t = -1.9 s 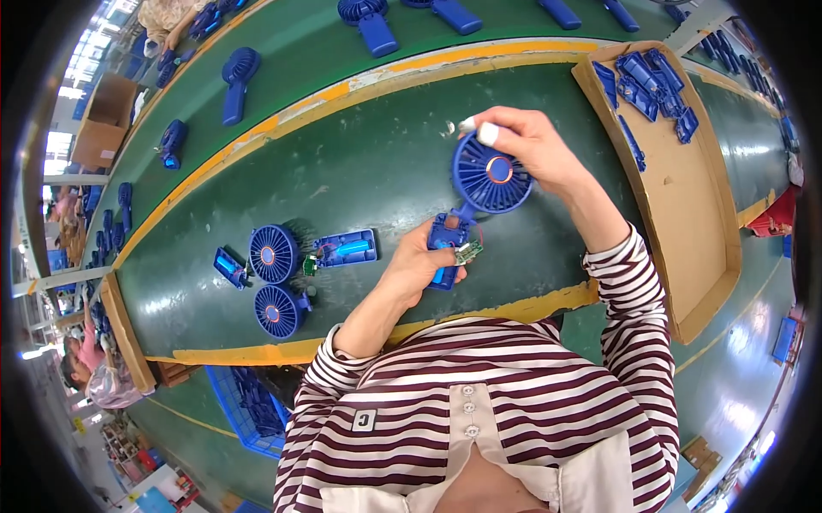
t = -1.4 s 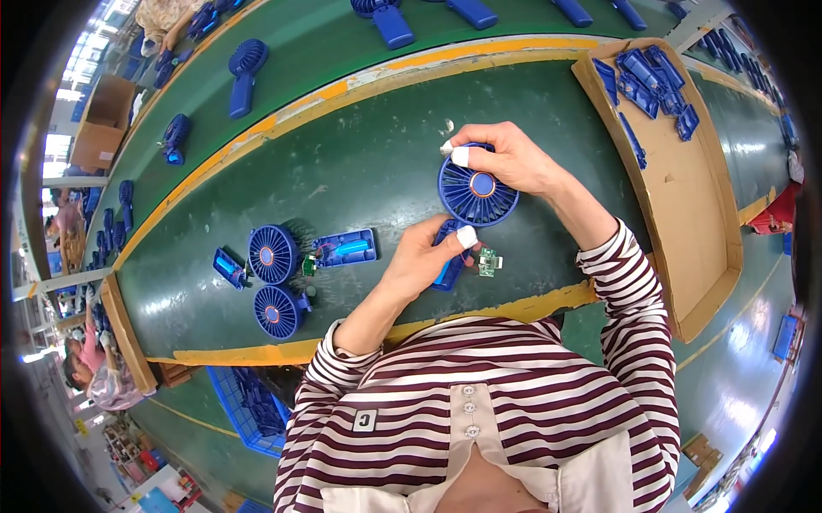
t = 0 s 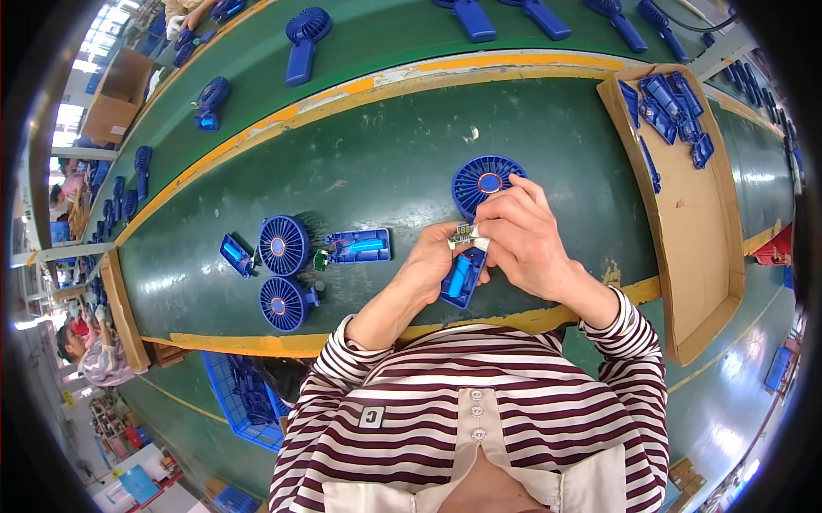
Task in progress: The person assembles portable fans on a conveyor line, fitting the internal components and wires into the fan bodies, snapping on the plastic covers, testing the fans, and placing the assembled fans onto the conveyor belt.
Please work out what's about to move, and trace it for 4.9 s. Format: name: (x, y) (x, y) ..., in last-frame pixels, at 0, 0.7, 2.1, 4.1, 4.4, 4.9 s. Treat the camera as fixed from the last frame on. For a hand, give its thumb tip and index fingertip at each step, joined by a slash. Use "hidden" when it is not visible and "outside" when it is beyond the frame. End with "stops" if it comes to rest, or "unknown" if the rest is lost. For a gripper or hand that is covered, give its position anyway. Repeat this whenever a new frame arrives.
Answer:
blue portable fan: (478, 212) (471, 203) (473, 207) (459, 200) (443, 205) (443, 206)
left hand: (469, 232)/(485, 239) (460, 221)/(474, 222) (455, 220)/(473, 224) (463, 223)/(468, 215) (453, 226)/(461, 218) (452, 231)/(462, 223)
right hand: (492, 241)/(488, 231) (495, 245)/(495, 236) (505, 247)/(495, 234) (489, 276)/(480, 239) (541, 234)/(541, 202) (625, 150)/(634, 147)

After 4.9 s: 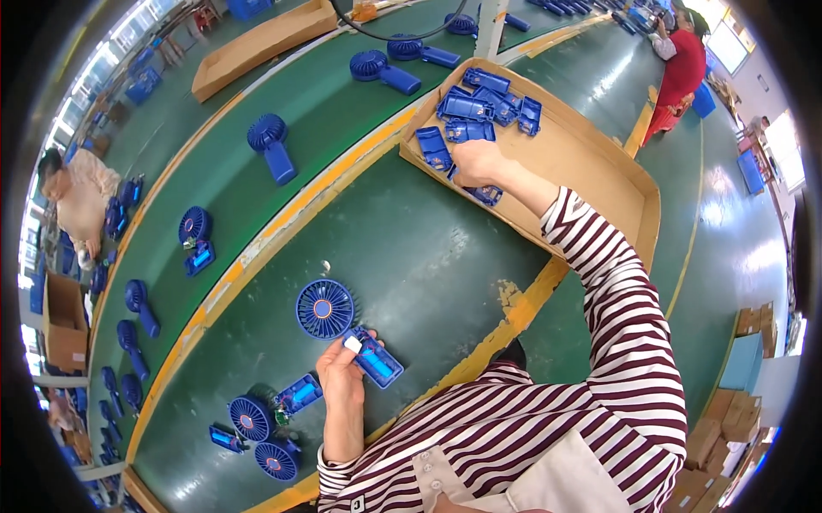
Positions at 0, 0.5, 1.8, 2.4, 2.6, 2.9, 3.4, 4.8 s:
blue portable fan: (339, 328) (314, 339) (255, 389) (260, 383) (260, 382) (257, 380) (268, 369) (163, 244)
blue plastic handle cover: (470, 133) (373, 249) (261, 414) (271, 405) (283, 400) (279, 397) (291, 388) (169, 257)
left hand: (355, 343)/(361, 332) (357, 341)/(364, 325) (336, 335)/(362, 324) (336, 333)/(363, 323) (354, 328)/(369, 324) (351, 330)/(362, 323) (345, 339)/(355, 324) (354, 319)/(354, 309)
right hand: (461, 179)/(469, 168) (453, 213)/(432, 199) (393, 367)/(377, 332) (391, 366)/(376, 332) (390, 366)/(377, 333) (383, 369)/(368, 330) (368, 363)/(377, 349) (250, 143)/(256, 124)

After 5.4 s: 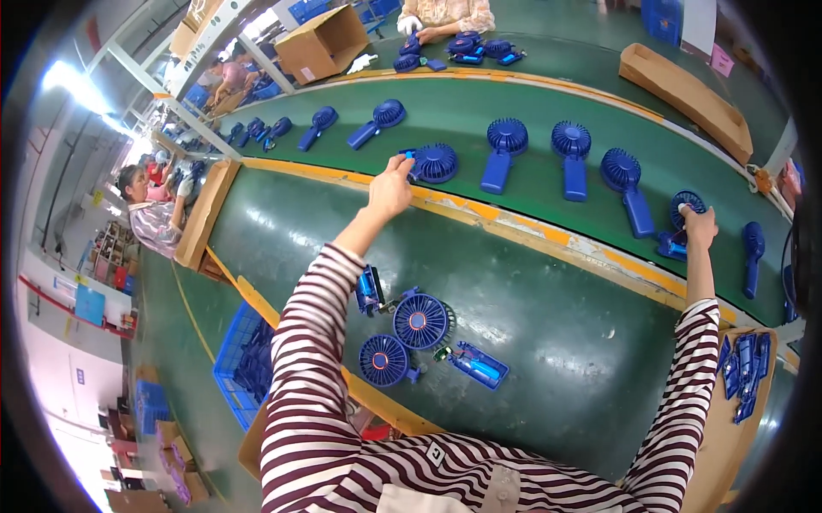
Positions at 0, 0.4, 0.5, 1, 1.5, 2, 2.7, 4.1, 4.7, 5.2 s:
blue portable fan: (683, 221) (674, 265) (657, 310) (631, 415) (639, 441) (639, 438) (601, 416) (600, 405) stops
blue portable fan: (429, 163) (431, 167) (431, 177) (421, 270) stops
left hand: (404, 183)/(410, 163) (413, 182)/(411, 182) (415, 191)/(410, 190) (420, 326)/(432, 305) (564, 441)/(580, 393) (562, 412)/(572, 391) (550, 410)/(573, 390) (560, 390)/(568, 396) stops
right hand: (681, 207)/(707, 208) (690, 272)/(685, 260) (673, 312)/(668, 291) (634, 373)/(643, 352) (647, 401)/(648, 377) (645, 410)/(632, 390) (596, 388)/(597, 371) (569, 421)/(575, 414) (568, 421)/(574, 415) (587, 414)/(587, 407)

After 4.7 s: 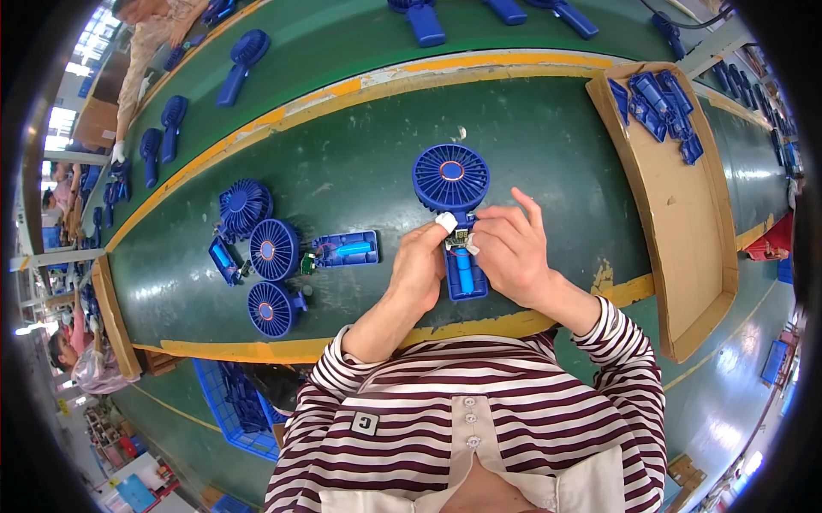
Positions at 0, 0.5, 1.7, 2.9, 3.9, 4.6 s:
left hand: (442, 220)/(460, 219) (442, 218)/(464, 218) (448, 224)/(466, 222) (463, 231)/(472, 226) (451, 224)/(456, 211) (452, 228)/(459, 220)
right hand: (481, 248)/(478, 238) (494, 229)/(486, 221) (491, 246)/(483, 230) (485, 249)/(480, 236) (502, 252)/(488, 210) (528, 241)/(504, 217)

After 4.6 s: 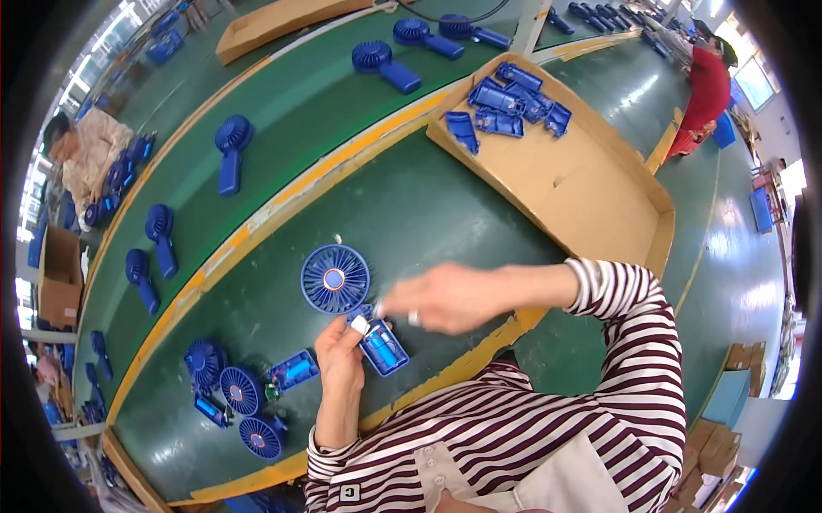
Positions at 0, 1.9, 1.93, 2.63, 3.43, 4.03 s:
blue plastic handle cover: hidden (397, 338) (395, 338) (386, 335) stops
right hand: (423, 305)/(392, 298) (412, 354)/(405, 311) (411, 355)/(404, 312) (398, 350)/(390, 316) (376, 341)/(378, 332) (381, 336)/(377, 326)

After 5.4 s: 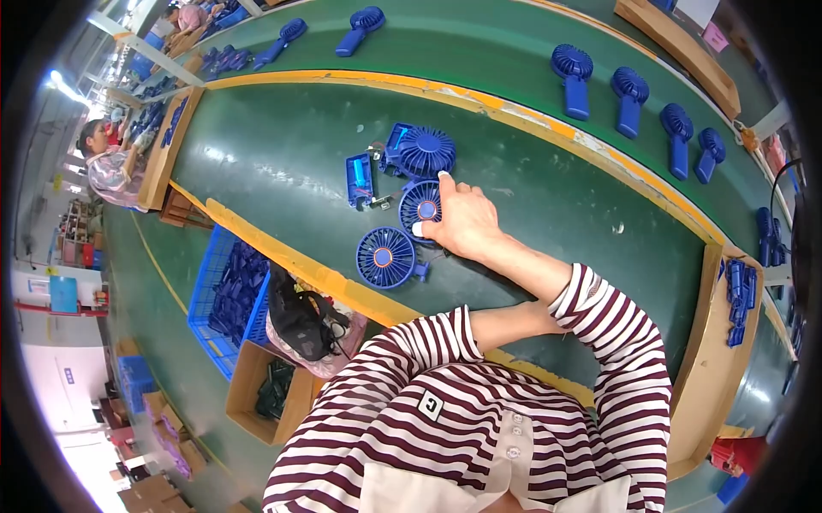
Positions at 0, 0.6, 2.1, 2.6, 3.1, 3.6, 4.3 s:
blue portable fan: (416, 206) (607, 256) (616, 291) (615, 293) (613, 266) (612, 287) (609, 270)
left hand: (588, 325)/(598, 309) (593, 327)/(590, 320) (589, 316)/(591, 297) (593, 314)/(591, 301) (594, 272)/(590, 285) (584, 298)/(587, 311) (586, 276)/(594, 281)
right hand: (421, 226)/(449, 177) (628, 258)/(629, 239) (651, 260)/(640, 254) (643, 263)/(638, 252) (625, 294)/(639, 276) (597, 316)/(606, 303) (591, 316)/(597, 311)

